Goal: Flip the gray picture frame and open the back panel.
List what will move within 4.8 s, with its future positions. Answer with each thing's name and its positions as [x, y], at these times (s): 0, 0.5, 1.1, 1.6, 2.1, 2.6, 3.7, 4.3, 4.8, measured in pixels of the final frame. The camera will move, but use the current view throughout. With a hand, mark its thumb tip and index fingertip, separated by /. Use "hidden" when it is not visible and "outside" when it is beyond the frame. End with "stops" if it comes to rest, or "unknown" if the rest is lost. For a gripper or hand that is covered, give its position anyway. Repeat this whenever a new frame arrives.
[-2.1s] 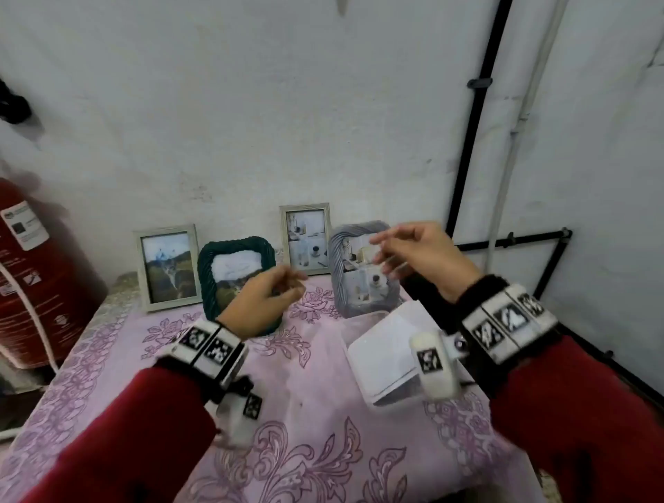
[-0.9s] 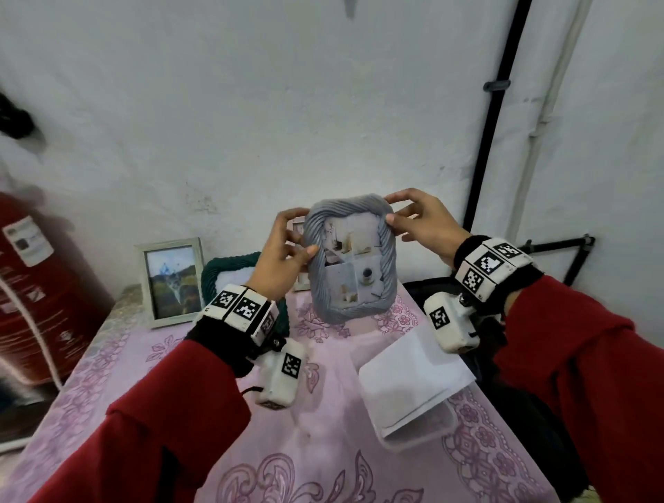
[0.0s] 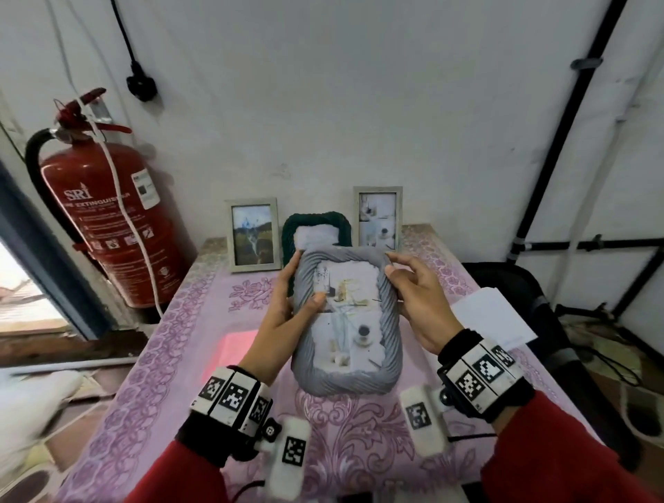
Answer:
gray picture frame: [347, 319] [341, 344] [348, 311] [345, 310] [344, 348] [343, 361] [341, 368] stops
brown back panel with stand: hidden hidden hidden [346, 312] [344, 348] [342, 360] [340, 367] stops
printed collage paper with white back: [348, 317] [341, 341] [348, 296] hidden hidden hidden hidden hidden hidden
left hand: [322, 298]/[305, 253] [315, 318]/[299, 286] [381, 325]/[363, 283] [323, 302]/[313, 277] [304, 339]/[295, 321] [317, 365]/[305, 337] [309, 352]/[290, 324] [310, 331]/[301, 324] [309, 325]/[302, 323]
right hand: [387, 267]/[381, 256] [369, 317]/[379, 279] [386, 287]/[377, 267] [359, 306]/[377, 271] [377, 339]/[375, 310] [380, 358]/[374, 322] [365, 344]/[365, 319] [352, 323]/[357, 318] [348, 324]/[358, 321]

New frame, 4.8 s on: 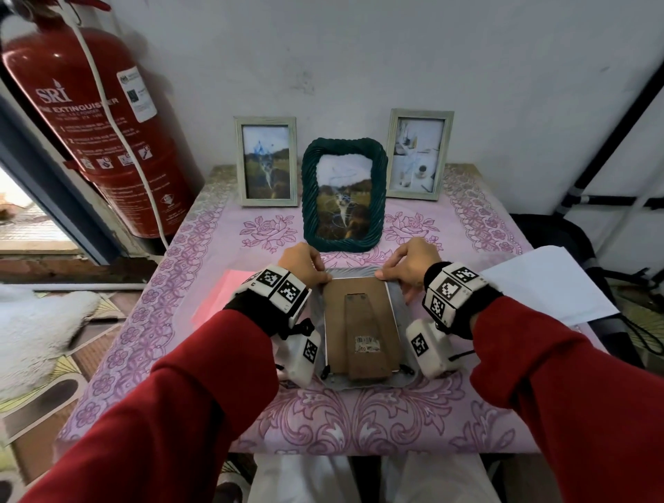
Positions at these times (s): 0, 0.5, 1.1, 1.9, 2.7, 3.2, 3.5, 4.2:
clear tub with pink cloth: [222, 294] [222, 294] [222, 294] [222, 294] [222, 294] [216, 304] [207, 302] [180, 315]
left hand: [329, 275]/[321, 273] [325, 277]/[323, 273] [318, 274]/[321, 271] [336, 363]/[311, 317] [323, 356]/[312, 317] [285, 314]/[276, 279] [236, 312]/[243, 284] [363, 335]/[338, 338]
right hand: [374, 277]/[386, 275] [380, 279]/[386, 274] [390, 275]/[384, 272] [394, 366]/[403, 320] [406, 355]/[405, 318] [410, 341]/[407, 318] [410, 341]/[405, 320] [408, 336]/[402, 313]

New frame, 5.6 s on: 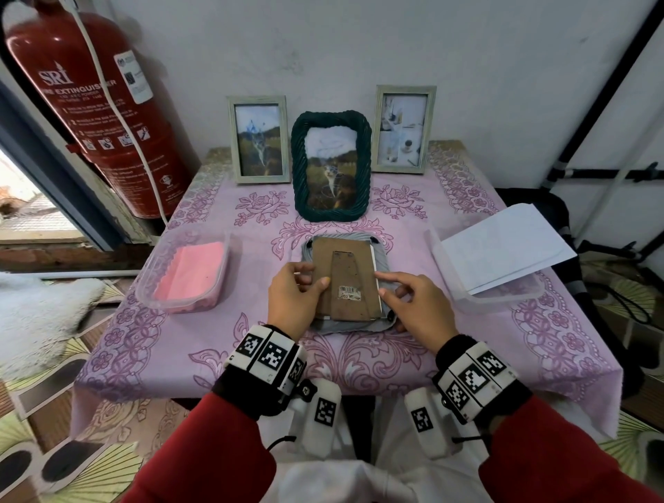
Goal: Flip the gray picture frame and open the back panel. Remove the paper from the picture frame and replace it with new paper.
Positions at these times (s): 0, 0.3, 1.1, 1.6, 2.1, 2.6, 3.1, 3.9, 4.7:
brown back panel with stand: [345, 278] [339, 279] [263, 287] [264, 290] [256, 285] stops
printed collage paper with white back: [375, 268] [375, 268] [375, 268] [375, 268] [344, 280] [344, 275] [326, 258] [366, 252] [446, 281]
left hand: [325, 277]/[308, 265] [312, 277]/[304, 269] [234, 286]/[231, 268] [238, 284]/[237, 265] [331, 289]/[313, 276] [324, 289]/[306, 268] [303, 279]/[294, 261] [346, 255]/[342, 239] [444, 288]/[430, 271]
right hand: [381, 288]/[375, 272] [381, 286]/[374, 272] [376, 289]/[374, 275] [375, 289]/[373, 274] [374, 291]/[374, 274] [378, 297]/[375, 272] [379, 297]/[374, 272] [445, 259]/[453, 244] [464, 255]/[466, 250]

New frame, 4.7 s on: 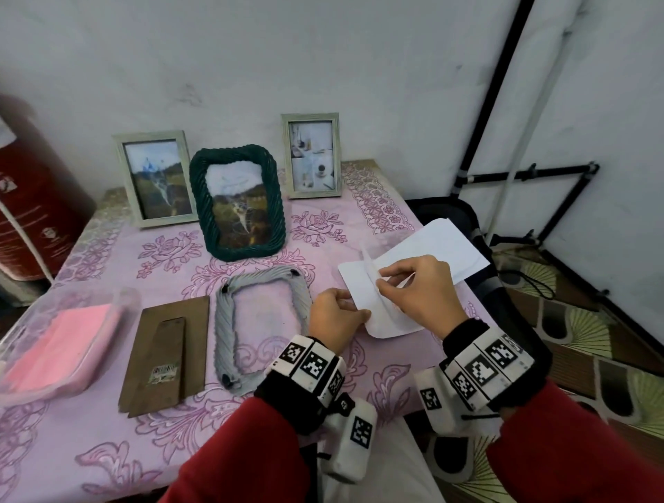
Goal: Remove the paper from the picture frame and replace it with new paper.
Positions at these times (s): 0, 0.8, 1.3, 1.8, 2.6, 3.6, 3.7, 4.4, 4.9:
brown back panel with stand: [166, 355] [166, 355] [166, 355] [166, 355] [166, 355] [166, 355] [166, 355] [170, 350] [181, 346]
printed collage paper with white back: [376, 299] [343, 291] stops
white rounded paper sheet: [434, 251] [419, 264] [423, 258] [416, 235] [283, 280] [277, 322] stops
left hand: [367, 314]/[353, 298] [388, 272]/[371, 247] [392, 276]/[370, 248] [385, 269]/[368, 243] [248, 284]/[237, 258] [246, 327]/[235, 328] [246, 329]/[236, 330] [180, 352]/[150, 344] [191, 350]/[155, 331]
right hand: [378, 280]/[380, 274] [439, 240]/[442, 225] [453, 244]/[468, 236] [445, 211]/[451, 210] [305, 282]/[308, 243] [293, 321]/[285, 296] stops

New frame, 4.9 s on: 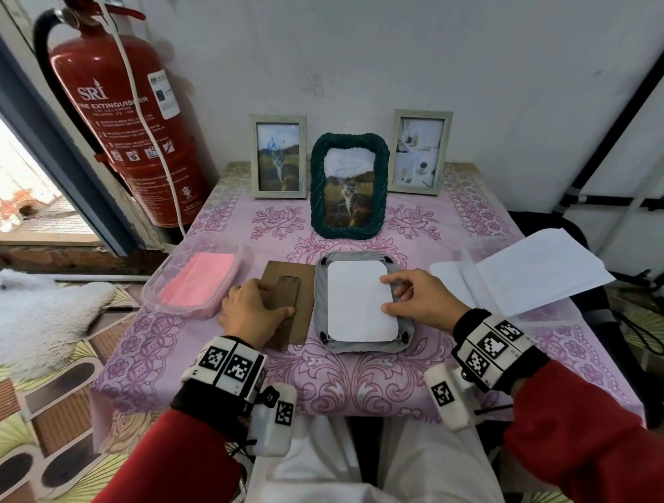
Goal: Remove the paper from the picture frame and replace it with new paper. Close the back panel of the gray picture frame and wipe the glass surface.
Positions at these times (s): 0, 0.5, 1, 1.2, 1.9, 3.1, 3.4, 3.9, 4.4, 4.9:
brown back panel with stand: [286, 301] [287, 292] [326, 272] [348, 286] [362, 295] [360, 301] stops
white rounded paper sheet: [361, 301] [360, 301] [370, 301] [385, 311] [342, 337] hidden hidden hidden hidden hidden
left hand: [291, 307]/[264, 284] [265, 274]/[260, 260] [301, 263]/[298, 248] [322, 276]/[318, 263] [339, 288]/[328, 276] [340, 300]/[326, 280] [336, 279]/[321, 267] [339, 284]/[319, 259] [339, 285]/[318, 263] [339, 286]/[324, 266]
right hand: [383, 305]/[381, 276] [382, 305]/[381, 275] [383, 305]/[382, 276] [383, 305]/[382, 276] [384, 298]/[386, 272] [388, 305]/[399, 303] [384, 274]/[389, 261] [376, 281]/[390, 257] [376, 282]/[390, 266] [377, 280]/[387, 263]

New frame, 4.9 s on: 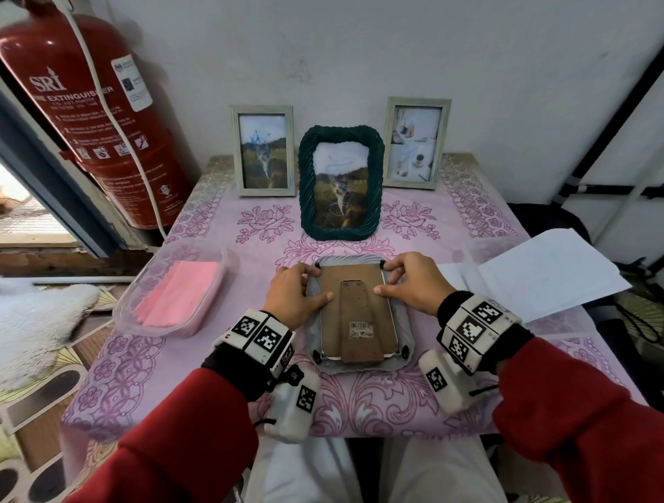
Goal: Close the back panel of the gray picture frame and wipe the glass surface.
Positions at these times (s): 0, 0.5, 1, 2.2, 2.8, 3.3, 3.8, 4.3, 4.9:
left hand: [333, 294]/[317, 272] [333, 295]/[318, 270] [332, 296]/[323, 263] [362, 280]/[364, 253] [369, 295]/[372, 263] [369, 293]/[368, 262] [369, 290]/[368, 262] [339, 318]/[327, 310] [326, 358]/[319, 332]
right hand: [373, 287]/[384, 267] [373, 287]/[384, 267] [375, 287]/[377, 254] [375, 288]/[379, 261] [380, 267]/[387, 263] [381, 264]/[384, 260] [385, 260]/[387, 262] [401, 319]/[399, 320] [394, 352]/[391, 327]

